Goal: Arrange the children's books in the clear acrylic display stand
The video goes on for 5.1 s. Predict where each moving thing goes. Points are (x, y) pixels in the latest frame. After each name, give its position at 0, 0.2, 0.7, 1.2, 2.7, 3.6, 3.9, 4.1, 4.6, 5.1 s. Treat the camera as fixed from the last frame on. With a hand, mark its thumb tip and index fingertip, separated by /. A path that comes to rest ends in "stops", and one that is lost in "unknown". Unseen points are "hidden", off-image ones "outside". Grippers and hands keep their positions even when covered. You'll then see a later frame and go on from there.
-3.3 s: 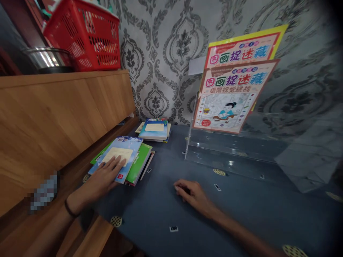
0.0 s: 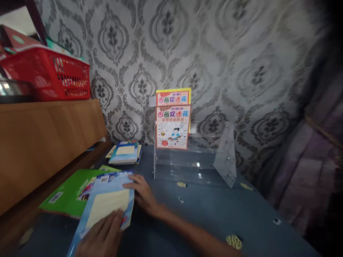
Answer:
blue fairy tale book: (107, 205) (115, 210) (167, 221) (177, 225) (163, 213) (170, 220) (171, 220) (173, 222) (176, 222) (176, 221)
right hand: (128, 193)/(123, 186) (139, 188)/(134, 184) (181, 247)/(174, 234) (191, 242)/(197, 253) (149, 241)/(141, 223) (154, 232)/(149, 211) (174, 205)/(168, 192) (179, 201)/(172, 190) (179, 201)/(171, 190) (179, 204)/(173, 191)

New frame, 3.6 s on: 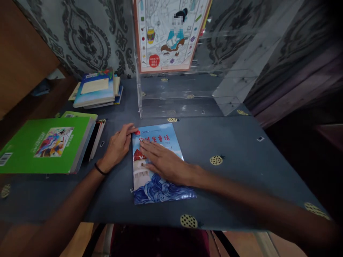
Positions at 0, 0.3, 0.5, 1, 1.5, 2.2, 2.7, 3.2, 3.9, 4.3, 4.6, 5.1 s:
blue fairy tale book: (160, 161) (159, 161) (161, 162) (161, 161) (160, 160) (158, 163) (157, 161) (157, 170) (161, 168) (157, 167) (156, 169) (149, 154)
left hand: (130, 135)/(135, 126) (130, 135)/(136, 126) (138, 137)/(142, 131) (174, 167)/(178, 153) (182, 201)/(194, 191) (131, 153)/(122, 156) (156, 148)/(155, 135) (140, 149)/(131, 142) (137, 152)/(123, 154) (130, 183)/(141, 181) (139, 191)/(151, 183) (160, 177)/(171, 164)
right hand: (143, 167)/(136, 150) (163, 140)/(158, 128) (169, 136)/(162, 126) (170, 135)/(161, 126) (169, 138)/(163, 127) (198, 164)/(189, 150) (170, 155)/(163, 141) (177, 158)/(171, 144) (192, 152)/(190, 147) unknown

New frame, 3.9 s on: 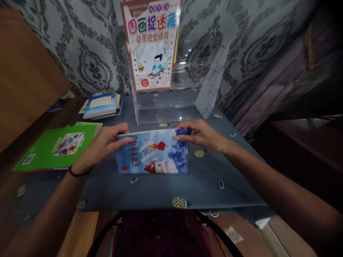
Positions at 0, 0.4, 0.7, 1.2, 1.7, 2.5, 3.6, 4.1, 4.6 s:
blue fairy tale book: (153, 152) (152, 157) (151, 160) (145, 151) (147, 151) (145, 153) (145, 154) (144, 153) (147, 152)
left hand: (135, 139)/(125, 143) (131, 169)/(140, 170) (139, 179)/(148, 173) (155, 167)/(163, 157) (158, 168)/(163, 158) (153, 170)/(161, 162) (118, 180)/(131, 175) (116, 170)/(126, 160) (122, 161)/(128, 158)

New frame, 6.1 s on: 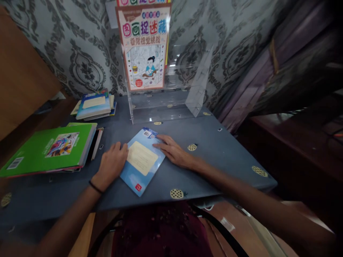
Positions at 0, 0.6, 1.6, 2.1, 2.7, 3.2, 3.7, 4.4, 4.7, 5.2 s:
blue fairy tale book: (143, 158) (146, 163) (144, 163) (144, 161) (145, 162) (146, 162) (145, 164) (146, 165) stops
left hand: (127, 151)/(124, 152) (152, 142)/(154, 135) (156, 197)/(160, 180) (154, 186)/(154, 181) (153, 183)/(146, 191) (140, 159)/(139, 156) (132, 152)/(131, 147) (132, 153)/(131, 148) (132, 151)/(130, 147) (148, 158)/(145, 143)
right hand: (161, 149)/(152, 146) (164, 135)/(162, 134) (158, 146)/(153, 140) (158, 147)/(153, 141) (158, 149)/(153, 142) (163, 140)/(159, 136) (153, 156)/(147, 146) (164, 171)/(156, 156) (166, 221)/(147, 183) (154, 223)/(137, 194)

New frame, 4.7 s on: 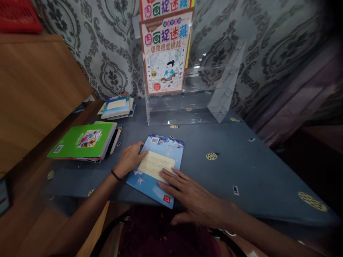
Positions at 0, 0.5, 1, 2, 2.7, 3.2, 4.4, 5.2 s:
blue fairy tale book: (158, 166) (159, 165) (157, 164) (152, 153) (160, 163) (160, 163) (160, 163) (165, 162)
left hand: (145, 151)/(144, 147) (160, 159)/(158, 145) (170, 142)/(169, 135) (140, 137)/(145, 132) (150, 132)/(151, 130) (147, 131)/(148, 128) (153, 122)/(154, 120) (138, 141)/(144, 143)
right hand: (171, 226)/(157, 184) (159, 224)/(146, 193) (162, 206)/(145, 193) unknown

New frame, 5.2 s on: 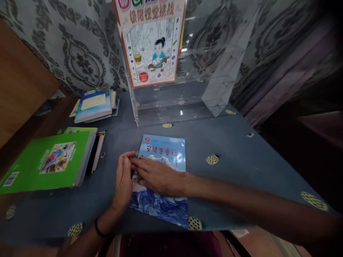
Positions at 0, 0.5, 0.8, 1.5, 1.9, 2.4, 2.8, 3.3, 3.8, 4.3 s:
blue fairy tale book: (161, 175) (163, 172) (162, 174) (165, 176) (164, 174) (161, 167) (154, 158) (152, 152) (153, 154) (155, 142)
left hand: (125, 156)/(133, 154) (138, 158)/(138, 154) (146, 161)/(143, 151) (147, 149)/(147, 151) (142, 143)/(148, 145) (136, 138)/(143, 139) (123, 131)/(132, 134) (109, 138)/(126, 139) (125, 155)/(131, 154) (131, 139)/(133, 143)
right hand: (137, 182)/(126, 168) (153, 143)/(145, 137) (172, 143)/(168, 134) (178, 145)/(175, 134) (168, 143)/(158, 145) (169, 141)/(162, 140) (168, 148)/(159, 142) (175, 153)/(162, 144) (180, 157)/(167, 148) (180, 142)/(168, 134)

